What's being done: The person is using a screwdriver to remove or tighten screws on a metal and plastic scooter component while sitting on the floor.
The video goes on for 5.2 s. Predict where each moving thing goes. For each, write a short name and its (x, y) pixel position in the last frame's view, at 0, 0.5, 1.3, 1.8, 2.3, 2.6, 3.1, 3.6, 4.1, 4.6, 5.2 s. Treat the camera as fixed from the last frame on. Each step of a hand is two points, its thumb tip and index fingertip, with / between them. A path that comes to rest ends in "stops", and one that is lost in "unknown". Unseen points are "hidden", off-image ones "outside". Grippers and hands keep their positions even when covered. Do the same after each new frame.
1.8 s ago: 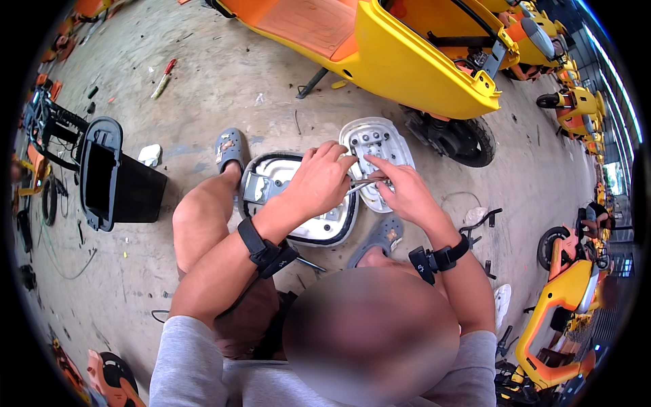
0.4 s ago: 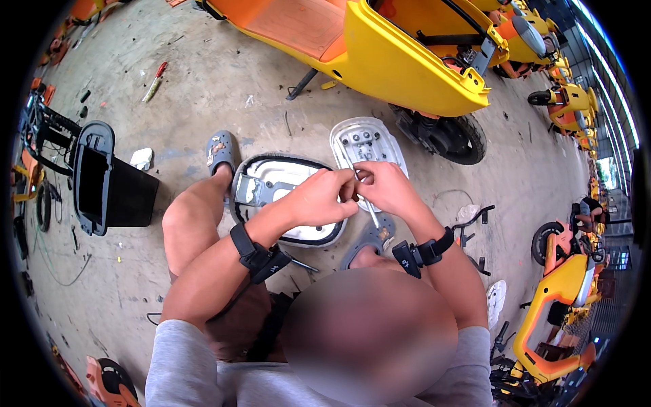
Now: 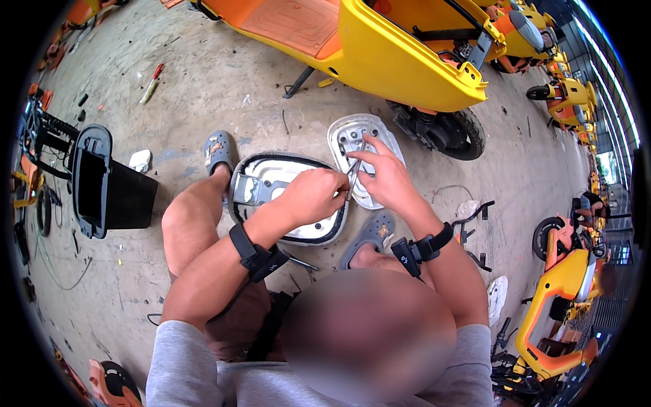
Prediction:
silver T-handle socket wrench: (354, 177) (350, 173) (350, 176) (348, 182) (351, 172) (341, 164) (344, 173) (350, 182) (346, 173) (352, 171) (341, 181)
left hand: (340, 195)/(341, 191) (337, 166)/(340, 152) (332, 191)/(346, 182) (330, 170)/(349, 155) (329, 175)/(345, 156) (334, 181)/(328, 177) (335, 175)/(338, 163) (344, 200)/(339, 190) (338, 182)/(327, 179) (335, 168)/(338, 152) (336, 193)/(328, 190)
right hand: (362, 171)/(352, 159) (357, 182)/(336, 147) (348, 176)/(343, 165) (356, 185)/(339, 154) (367, 185)/(349, 151) (359, 162)/(361, 143) (364, 172)/(356, 159) (356, 173)/(348, 156) (358, 171)/(351, 150) (357, 177)/(348, 150) (350, 172)/(351, 167)

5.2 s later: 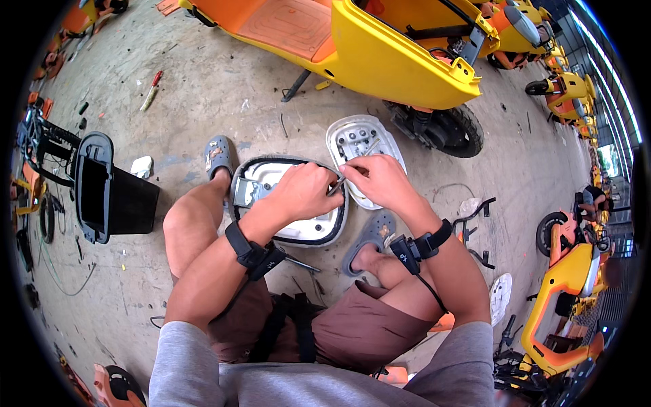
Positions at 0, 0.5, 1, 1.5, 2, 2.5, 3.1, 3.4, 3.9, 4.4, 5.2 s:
silver T-handle socket wrench: (339, 182) (354, 187) (343, 163) (341, 165) (343, 167) (346, 175) (345, 174) (335, 186) (347, 184) (351, 192) (345, 202)
left hand: (333, 194)/(325, 192) (337, 188)/(340, 179) (334, 187)/(323, 181) (345, 201)/(339, 190) (334, 196)/(332, 195) (336, 178)/(329, 173) (340, 177)/(339, 164) (337, 194)/(336, 160) (340, 179)/(349, 165) (338, 167)/(342, 159) (340, 181)/(339, 176)
right hand: (347, 172)/(348, 168) (356, 181)/(351, 179) (357, 165)/(357, 157) (351, 179)/(344, 158) (353, 168)/(350, 149) (359, 171)/(353, 158) (356, 178)/(346, 166) (359, 165)/(352, 148) (353, 194)/(345, 186) (374, 193)/(369, 188) (360, 210)/(355, 203)

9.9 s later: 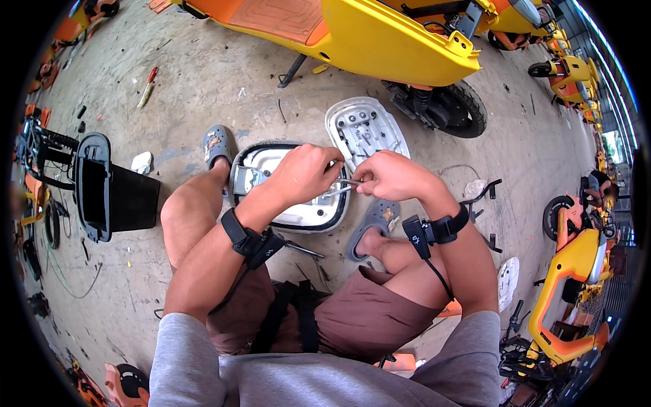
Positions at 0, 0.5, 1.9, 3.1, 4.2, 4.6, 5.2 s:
left hand: (338, 167)/(338, 162) (339, 169)/(338, 164) (337, 175)/(333, 173) (339, 204)/(322, 202) stops
right hand: (365, 191)/(358, 186) (363, 194)/(359, 188) (357, 196)/(353, 187) (358, 189)/(356, 174) (358, 190)/(355, 184) (358, 188)/(356, 180) (337, 176)/(340, 177)

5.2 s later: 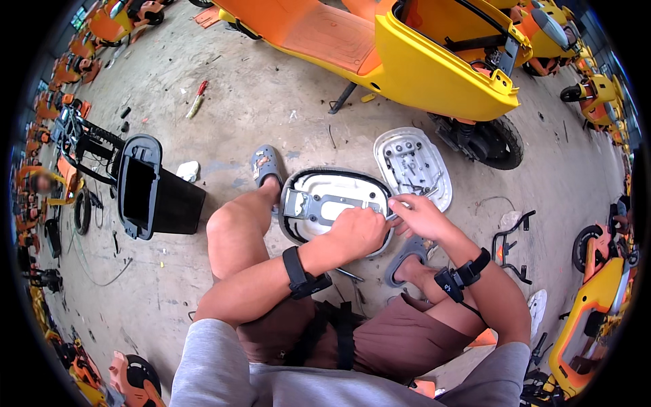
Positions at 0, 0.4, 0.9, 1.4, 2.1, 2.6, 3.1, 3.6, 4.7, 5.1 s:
silver T-handle socket wrench: (397, 214) (397, 213) (399, 215) (401, 207) (385, 215) (375, 204) (386, 217) (397, 205) (393, 205) (392, 200)
left hand: (387, 228)/(370, 233) (379, 242)/(377, 237) (384, 239)/(385, 238) (388, 239)/(370, 236) (370, 239)/(355, 229) (332, 209)/(332, 216) (313, 209)/(320, 213) (318, 229)/(322, 233) stops
right hand: (388, 204)/(388, 205) (394, 213)/(392, 200) (396, 214)/(392, 195) (388, 207)/(398, 174) (389, 195)/(391, 165) (376, 196)/(384, 171) (390, 201)/(391, 176) (401, 192)/(399, 166) (407, 196)/(404, 154) (402, 194)/(393, 159)

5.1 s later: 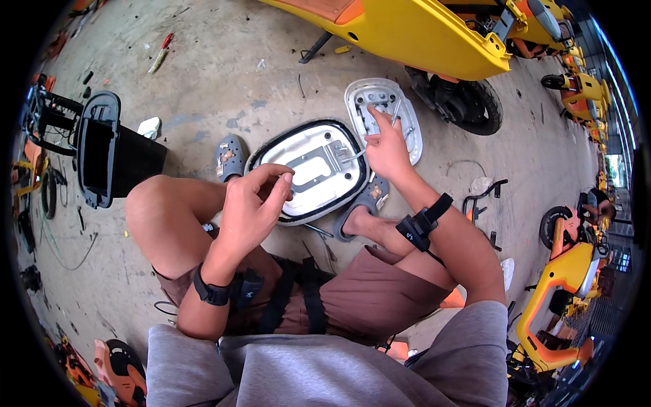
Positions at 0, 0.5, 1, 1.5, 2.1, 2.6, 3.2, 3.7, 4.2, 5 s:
silver T-handle socket wrench: (366, 151) (368, 146) (360, 148) (368, 146) (363, 145) (374, 126) (351, 157) (343, 152) (358, 151) (355, 141)
left hand: (288, 178)/(289, 177) (284, 171)/(286, 169) (244, 163)/(251, 159) (253, 166)/(260, 162) (270, 173)/(276, 169) (274, 173)/(278, 171) (272, 174)/(276, 171) (278, 174)/(281, 173) stops
right hand: (378, 145)/(369, 108) (372, 139)/(367, 114) (372, 142)/(362, 121) (382, 144)/(366, 126) (372, 139)/(362, 92) (375, 141)/(371, 125) (372, 151)/(363, 146) (365, 143)/(361, 138) (356, 143)/(339, 124) (360, 132)/(361, 130)

